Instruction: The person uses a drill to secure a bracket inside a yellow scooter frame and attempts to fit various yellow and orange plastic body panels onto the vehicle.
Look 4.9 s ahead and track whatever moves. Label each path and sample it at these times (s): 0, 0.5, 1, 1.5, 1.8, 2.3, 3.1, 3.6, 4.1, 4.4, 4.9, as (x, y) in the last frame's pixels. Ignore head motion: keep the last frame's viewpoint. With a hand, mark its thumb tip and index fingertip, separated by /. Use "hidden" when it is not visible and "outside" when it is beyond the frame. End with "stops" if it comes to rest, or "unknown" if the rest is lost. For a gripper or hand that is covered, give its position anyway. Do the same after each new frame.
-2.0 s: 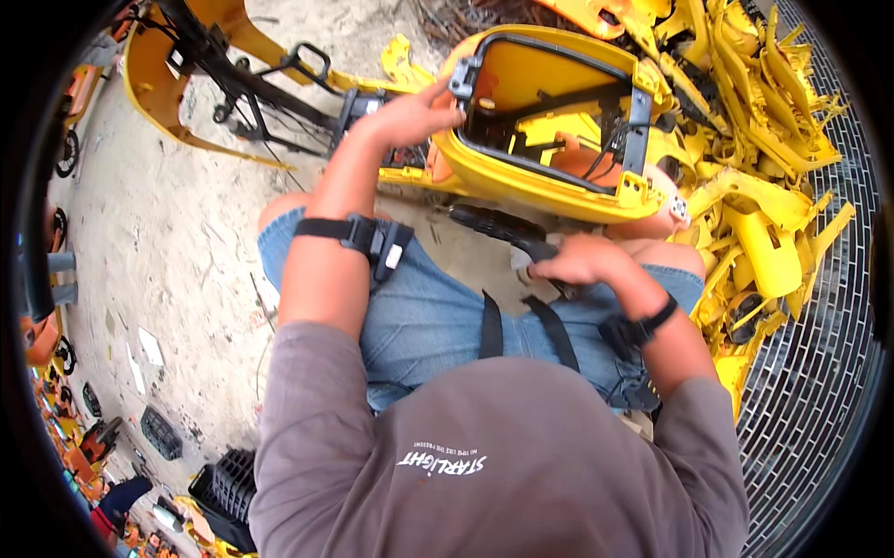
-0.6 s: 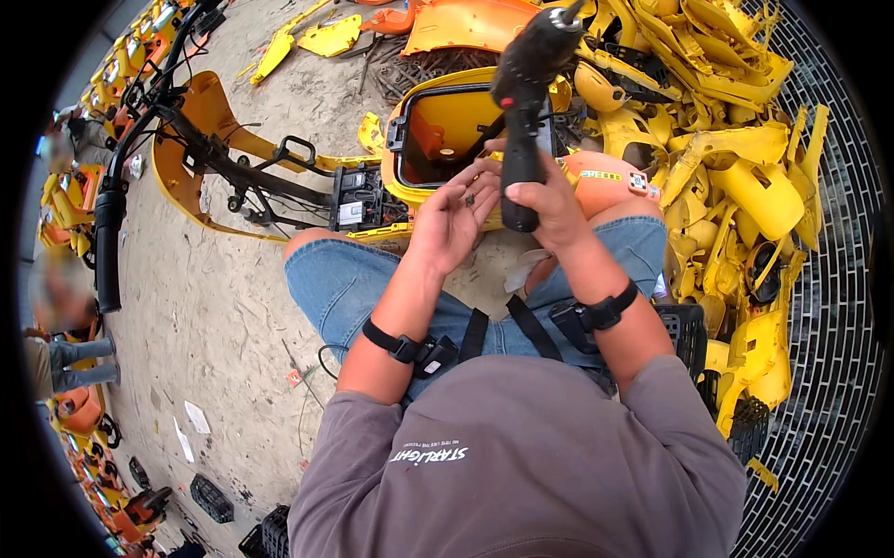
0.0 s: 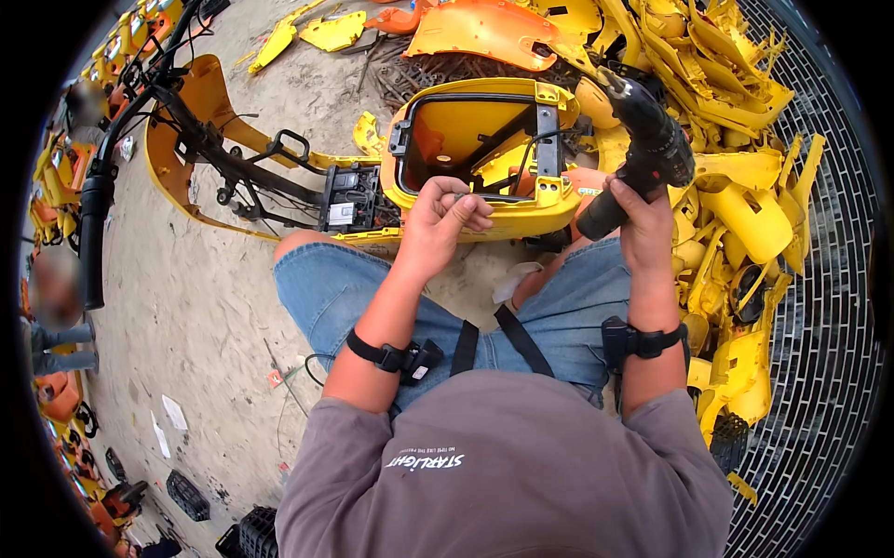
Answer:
black cordless drill: (654, 137) (571, 188) (577, 204) (579, 202) (618, 182) (649, 157) (618, 145) (628, 150) (626, 153) (629, 163) (626, 163)
small metal screw: (458, 201) (452, 182) (446, 183) (453, 192) (489, 183) hidden hidden hidden hidden hidden hidden
left hand: (469, 199)/(475, 191) (455, 191)/(451, 173) (451, 192)/(446, 173) (452, 198)/(446, 181) (494, 191)/(488, 176) (555, 195)/(549, 182) (553, 202)/(550, 184) (553, 199)/(558, 183) (549, 215)/(556, 187) stops
right hand: (615, 182)/(625, 163) (570, 237)/(575, 201) (572, 243)/(580, 198) (581, 253)/(582, 205) (628, 231)/(621, 188) (668, 204)/(659, 172) (646, 184)/(645, 165) (650, 196)/(637, 165) (653, 197)/(638, 163) (650, 211)/(637, 167) (654, 210)/(641, 169)

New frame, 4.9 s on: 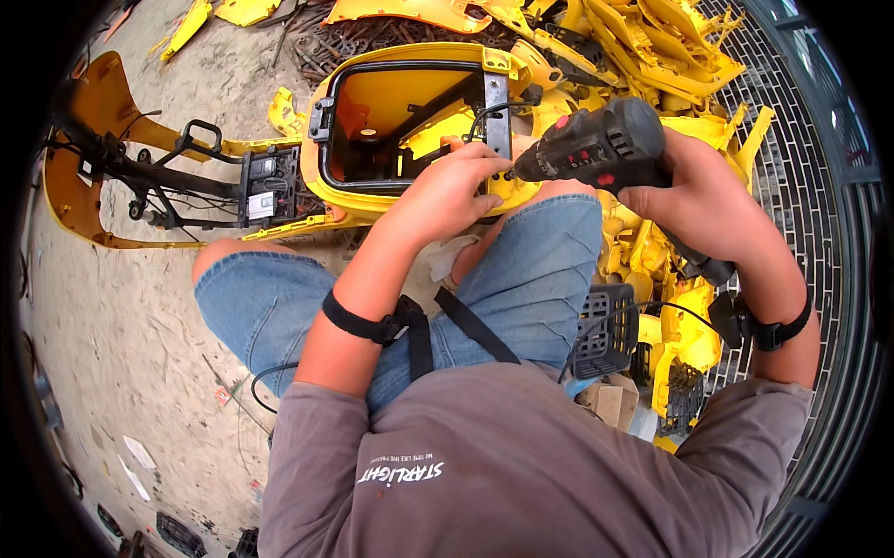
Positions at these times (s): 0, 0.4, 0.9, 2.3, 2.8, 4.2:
black cordless drill: (601, 146) (593, 145) (593, 152) (591, 154) (591, 156) (588, 163)
right hand: (632, 202)/(616, 154) (622, 196)/(616, 159) (621, 206)/(611, 165) (613, 216)/(589, 186) (608, 222)/(597, 195) (604, 225)/(602, 204)

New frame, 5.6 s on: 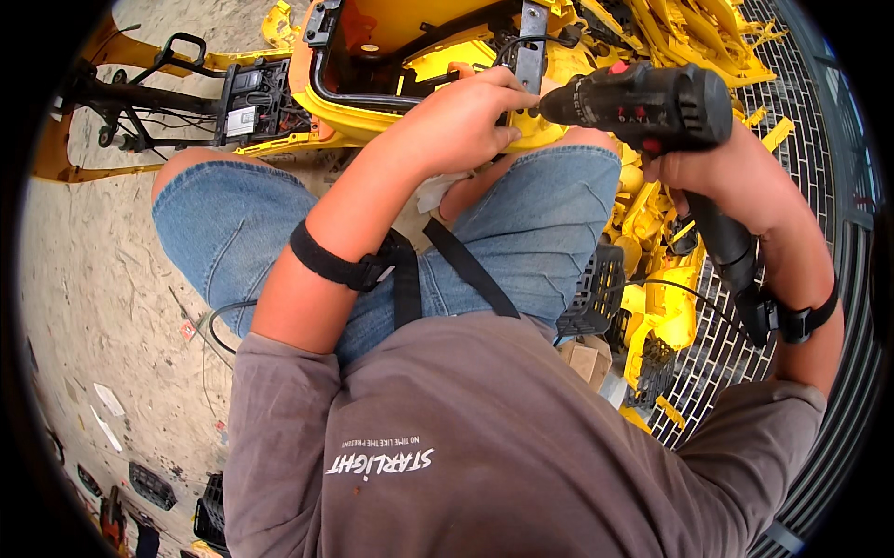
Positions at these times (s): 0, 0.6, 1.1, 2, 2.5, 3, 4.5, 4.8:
black cordless drill: (640, 106) (643, 102) (641, 109) (642, 112) (643, 106) (640, 100) (648, 89) (646, 88)
left hand: (513, 136)/(531, 102) (513, 136)/(530, 102) (513, 136)/(531, 103) (513, 135)/(531, 102) (513, 129)/(531, 94) (517, 122)/(527, 82) (511, 117)/(521, 82) (509, 118)/(522, 83)
right hand: (655, 172)/(648, 152) (658, 170)/(651, 145) (656, 175)/(646, 145) (653, 178)/(644, 150) (652, 171)/(643, 146) (647, 168)/(642, 143) (658, 156)/(640, 125) (661, 157)/(636, 119)

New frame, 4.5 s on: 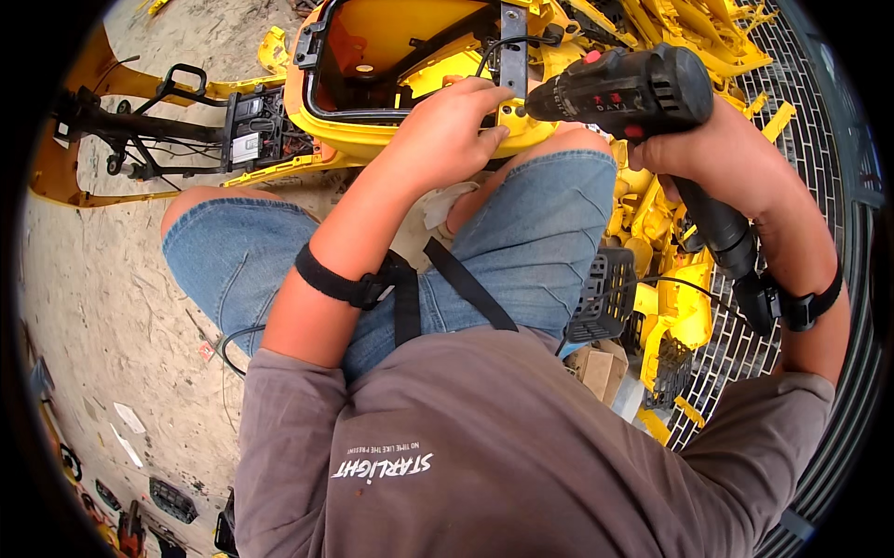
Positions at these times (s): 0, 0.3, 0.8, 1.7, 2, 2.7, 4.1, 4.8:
black cordless drill: (629, 92) (626, 91) (625, 92) (626, 91) (627, 95) (625, 93) (615, 98) (604, 69)
right hand: (643, 162)/(625, 130) (646, 163)/(619, 125) (641, 164)/(624, 131) (635, 162)/(626, 135) (649, 162)/(616, 122) (645, 161)/(614, 125) (649, 149)/(619, 114) (662, 96)/(609, 61)

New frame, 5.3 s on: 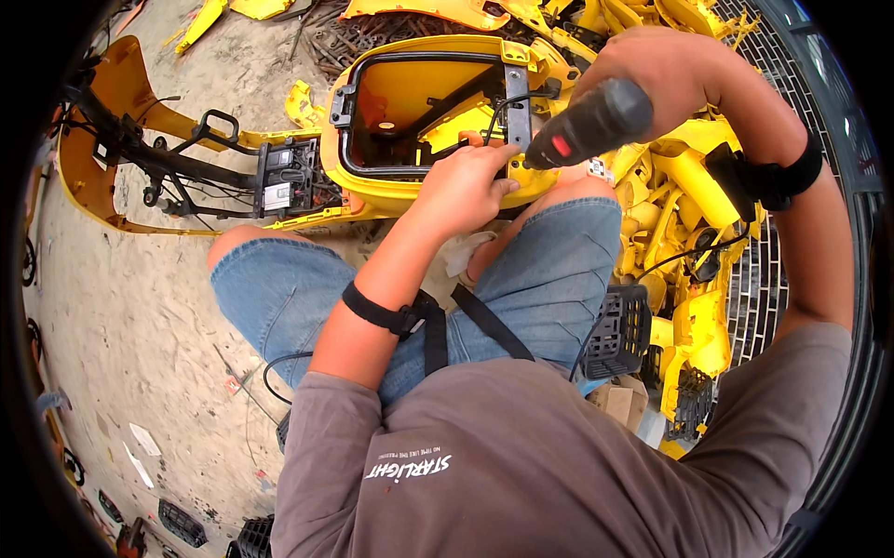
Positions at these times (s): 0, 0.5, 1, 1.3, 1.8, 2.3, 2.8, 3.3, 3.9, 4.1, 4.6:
black cordless drill: (592, 126) (622, 119) (685, 64) (615, 121) (606, 113) (596, 117) (593, 109) (585, 96) (579, 93) (578, 95) (578, 102)
yellow scooter frame: (330, 151) (330, 151) (331, 146) (336, 140) (349, 130) (364, 129) (377, 121) (353, 107) (335, 120) (333, 119) (337, 132)
left hand: (512, 185)/(517, 151) (511, 184)/(499, 149) (504, 178)/(496, 147) (495, 182)/(484, 156) (488, 176)/(483, 153) (461, 161)/(459, 139) (484, 52)/(483, 30) (487, 60)/(493, 45) (488, 59)/(498, 45) (489, 58)/(496, 40) (253, 212)/(248, 161)
right hand: (642, 131)/(597, 109) (671, 112)/(637, 87) (668, 72)/(655, 61) (608, 126)/(593, 112) (596, 121)/(584, 109) (585, 126)/(577, 115) (582, 120)/(568, 110) (577, 107)/(563, 99) (568, 102)/(551, 95) (569, 105)/(551, 97) (573, 109)/(555, 103)

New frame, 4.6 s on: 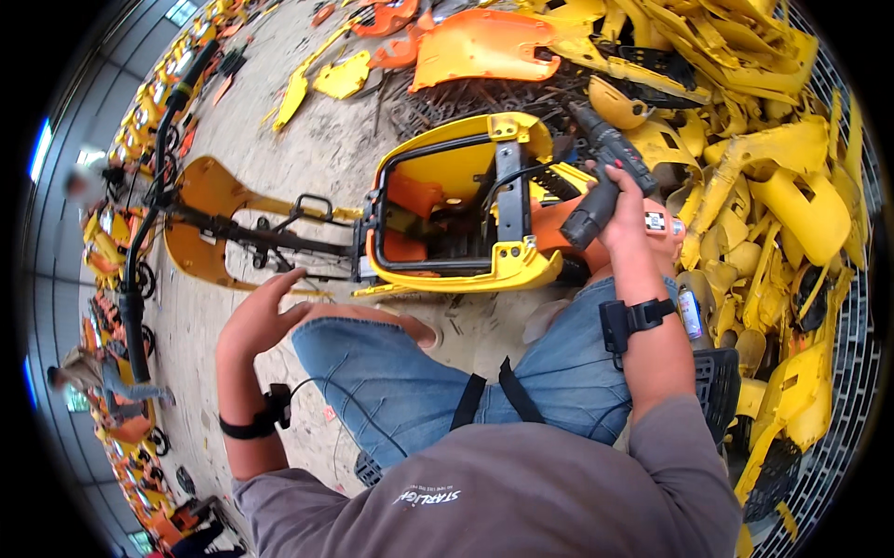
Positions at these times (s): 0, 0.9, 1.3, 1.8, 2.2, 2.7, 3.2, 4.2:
black cordless drill: (615, 156) (642, 166) (637, 166) (655, 174) (671, 182) (703, 151) (698, 183) (704, 197)
yellow scooter frame: (366, 240) (359, 272) (362, 277) (392, 260) stops
black plastic basket: (369, 470) (369, 470) (369, 470) (369, 470) (396, 463) (399, 471) (398, 477) (369, 486)
left hand: (304, 306)/(300, 269) (145, 321)/(127, 322) (150, 336)/(127, 329) (243, 395)/(211, 398) (368, 441)/(360, 439) (396, 444)/(388, 440) (378, 452)/(370, 446) (357, 346)/(362, 331)
right hand: (608, 167)/(592, 163) (638, 179)/(627, 169) (639, 172)/(624, 167) (659, 174)/(645, 172) (672, 168)/(665, 165) (709, 159)/(695, 144) (709, 195)/(690, 176) (712, 202)/(700, 185)

